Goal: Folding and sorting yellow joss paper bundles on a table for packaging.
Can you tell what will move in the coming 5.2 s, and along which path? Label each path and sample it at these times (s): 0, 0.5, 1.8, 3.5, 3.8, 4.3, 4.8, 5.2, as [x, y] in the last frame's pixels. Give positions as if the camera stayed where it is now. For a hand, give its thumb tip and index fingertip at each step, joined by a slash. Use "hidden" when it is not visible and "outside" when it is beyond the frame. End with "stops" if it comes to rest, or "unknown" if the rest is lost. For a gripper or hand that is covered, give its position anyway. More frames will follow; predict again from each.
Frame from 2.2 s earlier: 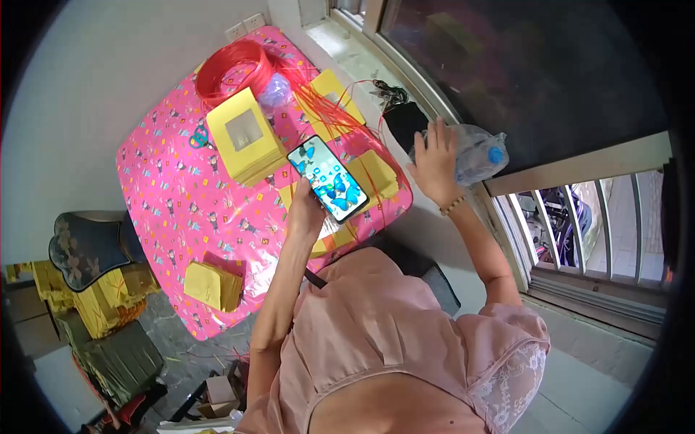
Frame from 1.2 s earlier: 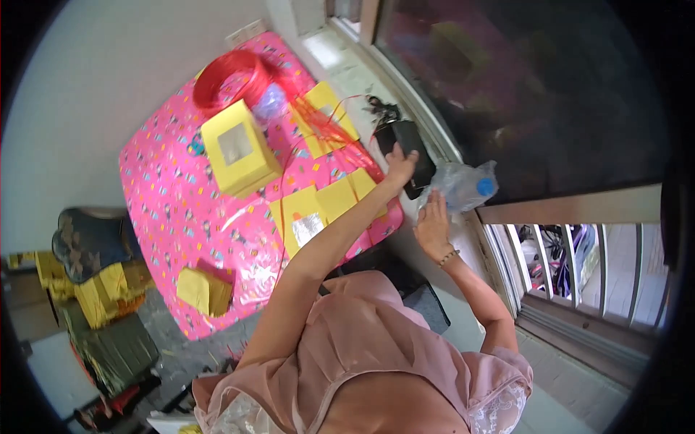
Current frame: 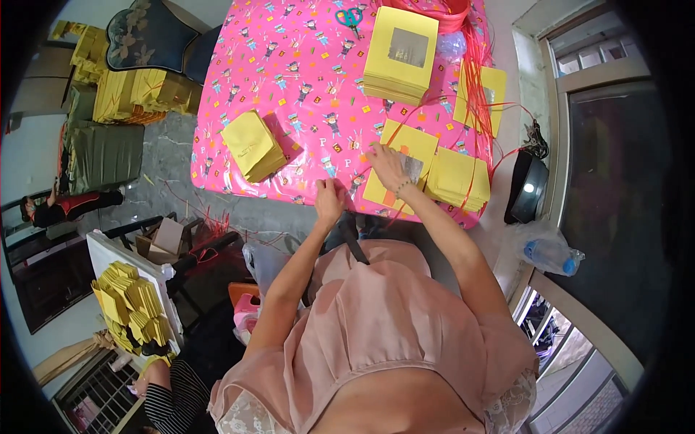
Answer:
yellow joss paper sheet with silver foil: [403, 165] [401, 167] [357, 159] [372, 160] stops
thin stack of yellow joss paper with silver foil: [403, 167] [396, 166] [356, 161] [371, 161] stops
left hand: [341, 191]/[335, 184] [375, 208]/[372, 204] [340, 181]/[337, 174] [362, 205]/[362, 193] [362, 203]/[360, 195] [360, 199]/[357, 196] stops
right hand: [374, 161]/[371, 154] [412, 199]/[414, 191] [401, 206]/[404, 194] [397, 198]/[399, 194] [398, 195]/[400, 192] stops

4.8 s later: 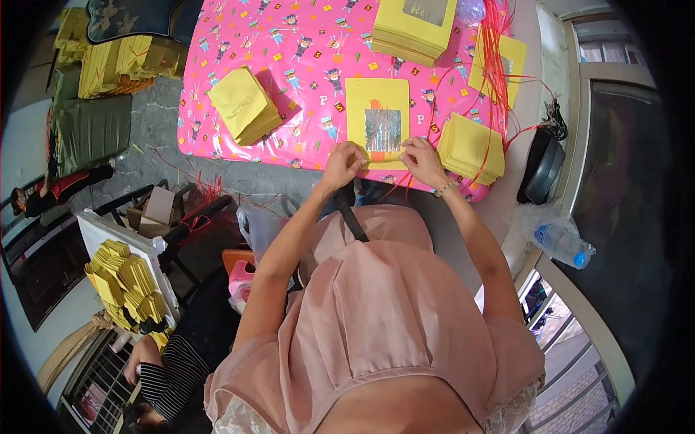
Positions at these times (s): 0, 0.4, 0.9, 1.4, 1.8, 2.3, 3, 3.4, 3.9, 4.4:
left hand: [363, 163]/[358, 159] [363, 162]/[358, 157] [363, 159]/[357, 156] [361, 156]/[357, 153] [360, 156]/[361, 150] [364, 169]/[377, 161] [367, 170]/[375, 160] [369, 172]/[376, 159] [376, 169]/[375, 159] [375, 169]/[374, 160]

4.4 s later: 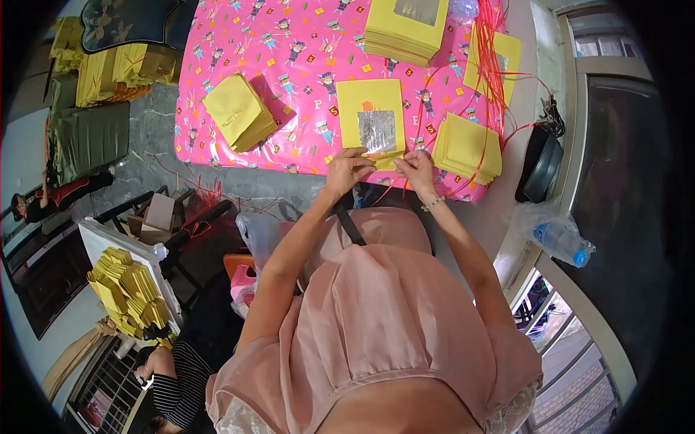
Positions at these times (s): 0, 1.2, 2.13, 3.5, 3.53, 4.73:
yellow joss paper sheet with silver foil: [370, 124] [372, 124] [385, 124] [392, 132] stops
left hand: [372, 171]/[371, 163] [375, 169]/[370, 151] [367, 133]/[360, 116] [366, 117]/[370, 109] [368, 119]/[372, 109] [375, 128]/[366, 116]
right hand: [396, 160]/[404, 158] [397, 166]/[400, 159] [393, 130]/[384, 117] [396, 131]/[398, 115] [395, 133]/[398, 115] [403, 128]/[398, 120]

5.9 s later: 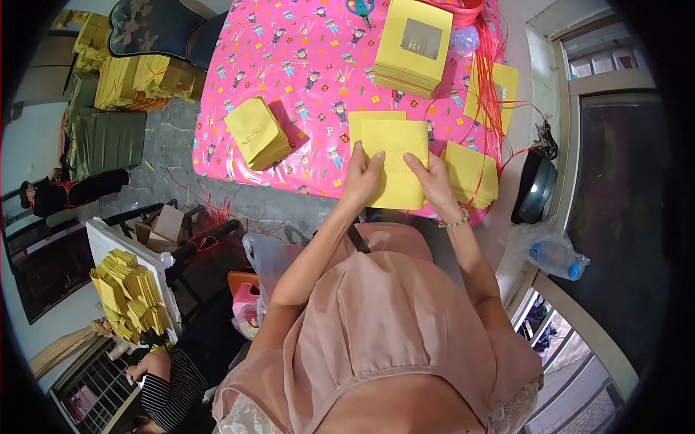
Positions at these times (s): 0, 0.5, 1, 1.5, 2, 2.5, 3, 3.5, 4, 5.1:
yellow joss paper sheet with silver foil: [394, 164] [394, 168] [387, 172] [390, 171] [390, 159] [396, 173] [431, 155] [462, 167] [464, 172] [465, 173]
yellow joss paper sheet with silver foil: [356, 128] [356, 128] [356, 128] [356, 128] [356, 128] [356, 128] [356, 128] [356, 128] [356, 128] [375, 152]
red plastic string: [481, 175] [481, 175] [481, 175] [481, 175] [481, 175] [483, 179] [491, 198] [499, 180] [495, 179] hidden
left hand: [382, 152]/[376, 137] [381, 155]/[374, 136] [379, 159]/[376, 139] [386, 157]/[385, 139] [383, 144]/[384, 128] [401, 156]/[403, 144] [440, 141]/[444, 135] [479, 160]/[480, 152] [465, 164]/[466, 143] [379, 184]/[379, 169]
right hand: [407, 156]/[400, 151] [413, 148]/[408, 145] [415, 167]/[409, 169] [417, 182]/[407, 183] [412, 187]/[406, 186] [451, 175]/[452, 177] [483, 216]/[487, 215] [492, 191]/[495, 190] [489, 189]/[488, 191] [460, 184]/[479, 174]

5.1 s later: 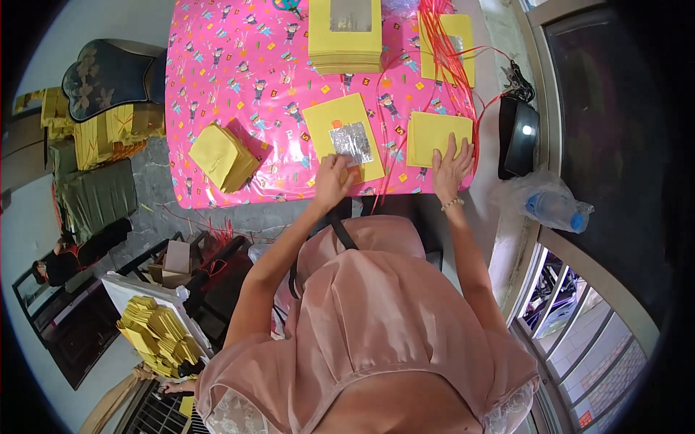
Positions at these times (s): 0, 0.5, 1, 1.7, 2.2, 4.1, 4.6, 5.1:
yellow joss paper sheet with silver foil: [343, 141] [342, 143] [338, 139] [340, 141] [341, 142] [340, 140] [345, 164] [345, 155]
left hand: [353, 173]/[348, 158] [350, 188]/[350, 174] [345, 178]/[345, 176] [344, 175]/[345, 175] [344, 175]/[344, 175] [335, 156]/[313, 126] [337, 170]/[337, 155] [341, 161]/[334, 145]
right hand: [436, 151]/[454, 135] [446, 142]/[460, 128] [373, 175]/[369, 163] [378, 176]/[380, 155] [377, 178]/[379, 156] [348, 170]/[346, 134] [357, 172]/[359, 142] [365, 152]/[363, 136]

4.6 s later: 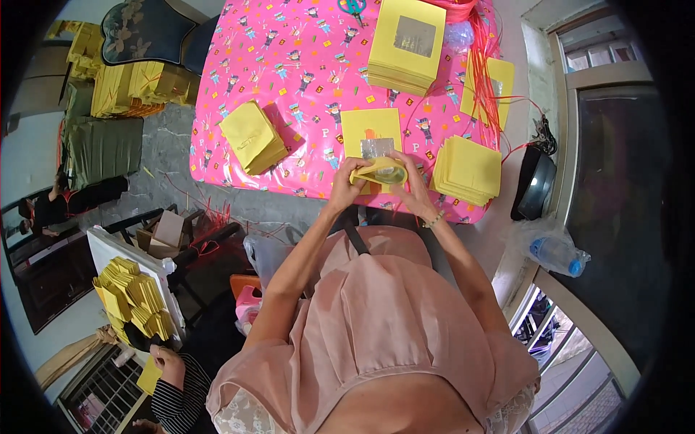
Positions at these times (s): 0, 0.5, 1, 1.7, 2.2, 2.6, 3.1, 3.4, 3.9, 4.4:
yellow joss paper sheet with silver foil: [379, 174] [382, 164] [380, 163] [379, 162] [377, 160] [369, 163] [359, 165] [359, 161] [365, 140] [405, 161]
left hand: [364, 178]/[368, 164] [370, 170]/[368, 154] [373, 158]/[374, 142] [370, 155]/[368, 135] [367, 157]/[358, 132] [357, 159]/[348, 132] [346, 157]/[342, 135] [347, 153]/[345, 133] [352, 133]/[350, 115] [405, 151]/[408, 137]
right hand: [386, 184]/[394, 156] [399, 167]/[398, 152] [392, 153]/[389, 143] [386, 153]/[387, 136] [382, 155]/[387, 132] [386, 144]/[381, 137] [386, 138]/[380, 147] [380, 156]/[375, 163] [388, 167]/[384, 170] [449, 160]/[447, 157]

